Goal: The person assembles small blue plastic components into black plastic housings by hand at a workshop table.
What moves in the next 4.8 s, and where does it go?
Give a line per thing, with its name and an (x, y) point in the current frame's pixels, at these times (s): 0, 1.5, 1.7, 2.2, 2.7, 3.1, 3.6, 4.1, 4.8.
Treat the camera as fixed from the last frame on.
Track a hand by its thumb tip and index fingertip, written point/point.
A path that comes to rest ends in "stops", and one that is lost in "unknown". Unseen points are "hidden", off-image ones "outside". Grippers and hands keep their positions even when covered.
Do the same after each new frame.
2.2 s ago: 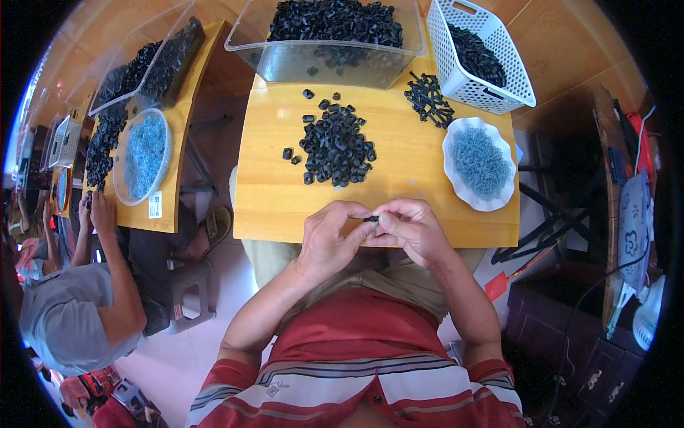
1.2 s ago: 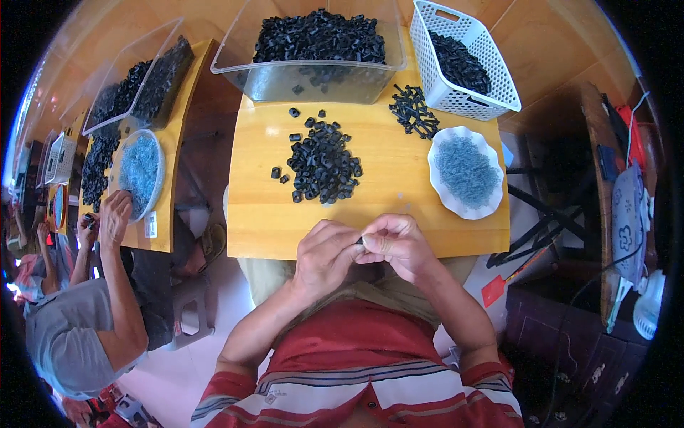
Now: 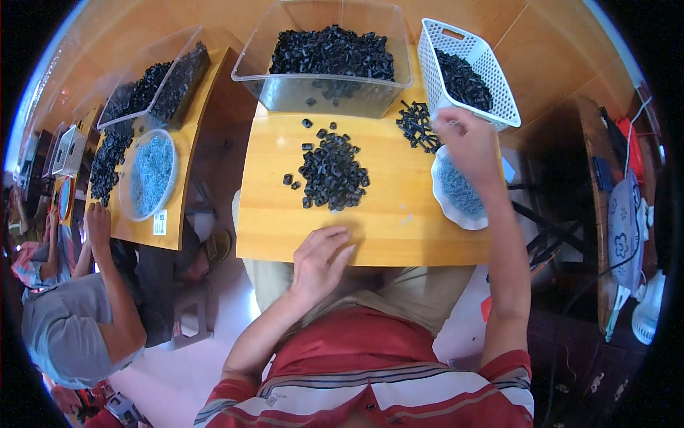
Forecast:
small black plastic housing: hidden hidden hidden hidden hidden (351, 215) (349, 219) (346, 217) (338, 234)
left hand: (349, 248)/(347, 236) (350, 243)/(352, 231) (353, 242)/(353, 231) (345, 239)/(343, 228) (330, 235)/(328, 225) (331, 235)/(330, 228) (334, 236)/(332, 230) (335, 235)/(333, 220) (331, 238)/(333, 229)
right hand: (444, 124)/(445, 116) (362, 238)/(358, 230) (363, 238)/(359, 230) (366, 221)/(366, 213) (348, 206)/(345, 193) (353, 205)/(352, 200) (355, 226)/(356, 218) (353, 224)/(354, 216) (345, 242)/(347, 235)

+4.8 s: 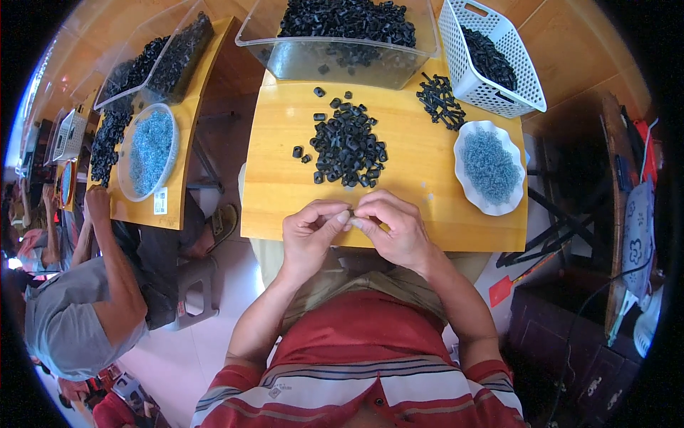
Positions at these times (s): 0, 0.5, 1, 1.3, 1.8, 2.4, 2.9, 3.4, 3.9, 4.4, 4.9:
small black plastic housing: (351, 213) (337, 210) (350, 215) (353, 220) (364, 229) (371, 231) (376, 234) (380, 235) hidden hidden hidden
left hand: (343, 217)/(345, 207) (335, 216)/(335, 203) (346, 221)/(347, 208) (352, 228)/(354, 215) (364, 237)/(365, 223) (371, 240)/(374, 227) (375, 243)/(378, 230) (379, 244)/(383, 232) (415, 232)/(417, 227) (480, 191)/(476, 185) (487, 185)/(485, 187)
right hand: (358, 221)/(361, 214) (367, 207)/(367, 198) (476, 196)/(482, 186) (469, 203)/(476, 193) (473, 211)/(477, 203) (482, 200)/(484, 193) (479, 199)/(481, 196) (484, 191)/(487, 189) (485, 190)/(487, 187) (483, 192)/(486, 189) (493, 185)/(484, 185)

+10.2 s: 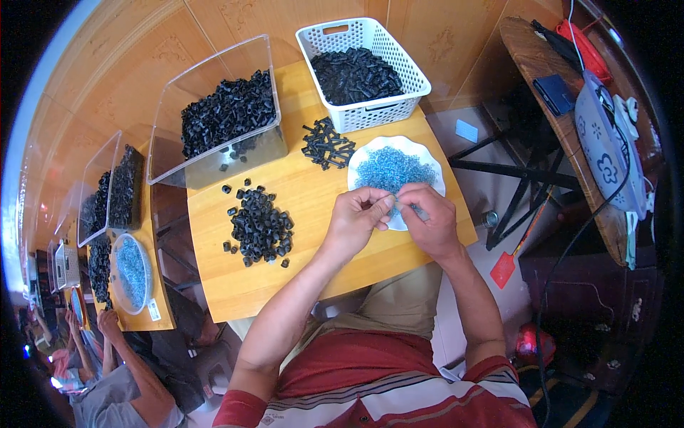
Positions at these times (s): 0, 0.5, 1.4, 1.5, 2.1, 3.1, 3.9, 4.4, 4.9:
small black plastic housing: hidden hidden hidden hidden hidden (343, 283) (317, 293) (294, 297) (297, 290)
small black plastic housing: (284, 263) (284, 263) (284, 263) (284, 263) (284, 263) (284, 263) (284, 263) (287, 277) (291, 290)
tiny blue component: (395, 197) (392, 192) (408, 200) (407, 200) (400, 217) (348, 281) (317, 289) (296, 295) hidden
left hand: (391, 198)/(393, 200) (389, 196)/(391, 197) (374, 210)/(370, 204) (374, 212)/(370, 205) (363, 236)/(361, 230) (345, 290)/(339, 280) (317, 299)/(314, 290) (297, 301)/(293, 294) (301, 294)/(293, 285)
right hand: (402, 204)/(406, 200) (398, 198)/(397, 195) (409, 204)/(409, 196) (409, 205)/(408, 197) (402, 223)/(400, 216) (353, 283)/(355, 278) (316, 288)/(321, 283) (299, 269)/(300, 263) (300, 288)/(297, 282)

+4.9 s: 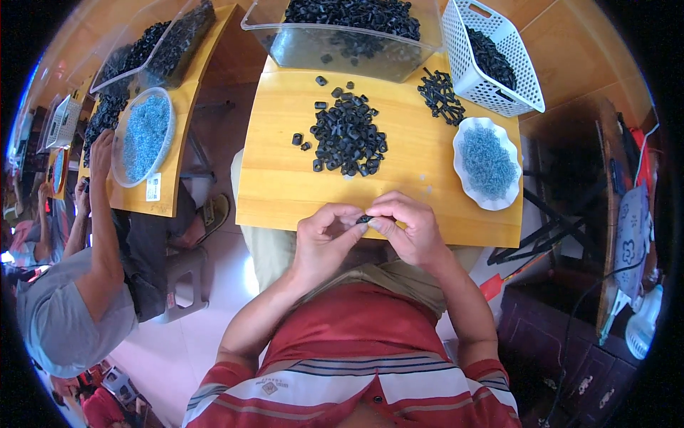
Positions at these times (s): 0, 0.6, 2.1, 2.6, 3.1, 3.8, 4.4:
small black plastic housing: (361, 220) (364, 222) (377, 219) hidden hidden hidden hidden
small black plastic housing: (297, 139) (297, 139) (297, 139) (297, 139) (297, 139) (291, 152) (334, 205)
left hand: (362, 226)/(359, 212) (368, 227)/(362, 212) (379, 225)/(379, 213) (371, 224)/(367, 204) (341, 207)/(336, 190) (290, 158)/(291, 145) (331, 214)/(333, 201)
right hand: (373, 219)/(372, 211) (378, 225)/(375, 219) (383, 214)/(382, 211) (470, 124)/(475, 117) (392, 159)/(389, 145) (435, 212)/(435, 203) (474, 208)/(480, 199)

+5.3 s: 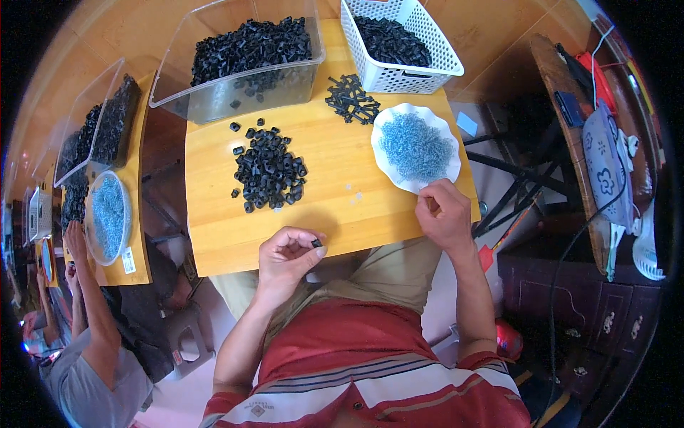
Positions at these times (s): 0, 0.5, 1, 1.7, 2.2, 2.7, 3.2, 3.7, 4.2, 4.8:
small black plastic housing: (316, 243) (342, 242) (340, 246) (318, 250) (290, 247) (275, 253) (260, 241) (281, 234) (290, 231) (293, 234)
small black plastic housing: (235, 193) (235, 193) (235, 193) (235, 193) (235, 193) (240, 201) (246, 209) (292, 214) (298, 222) (300, 231)
tiny blue component: hidden (363, 232) (349, 247) (325, 247) (295, 243) (281, 248) (266, 236) hidden hidden hidden
left hand: (322, 251)/(315, 242) (342, 248)/(340, 234) (341, 253)/(337, 235) (323, 255)/(320, 241) (298, 251)/(292, 242) (282, 256)/(276, 247) (271, 246)/(263, 237) (288, 240)/(282, 230) (297, 237)/(292, 227) (298, 239)/(290, 227)
right hand: (423, 199)/(424, 196) (373, 234)/(371, 230) (357, 249)/(354, 245) (332, 248)/(329, 241) (280, 216)/(278, 207) (251, 191)/(249, 189) (248, 201)/(240, 200) (292, 221)/(286, 212) (299, 230)/(295, 218) (302, 238)/(298, 229)

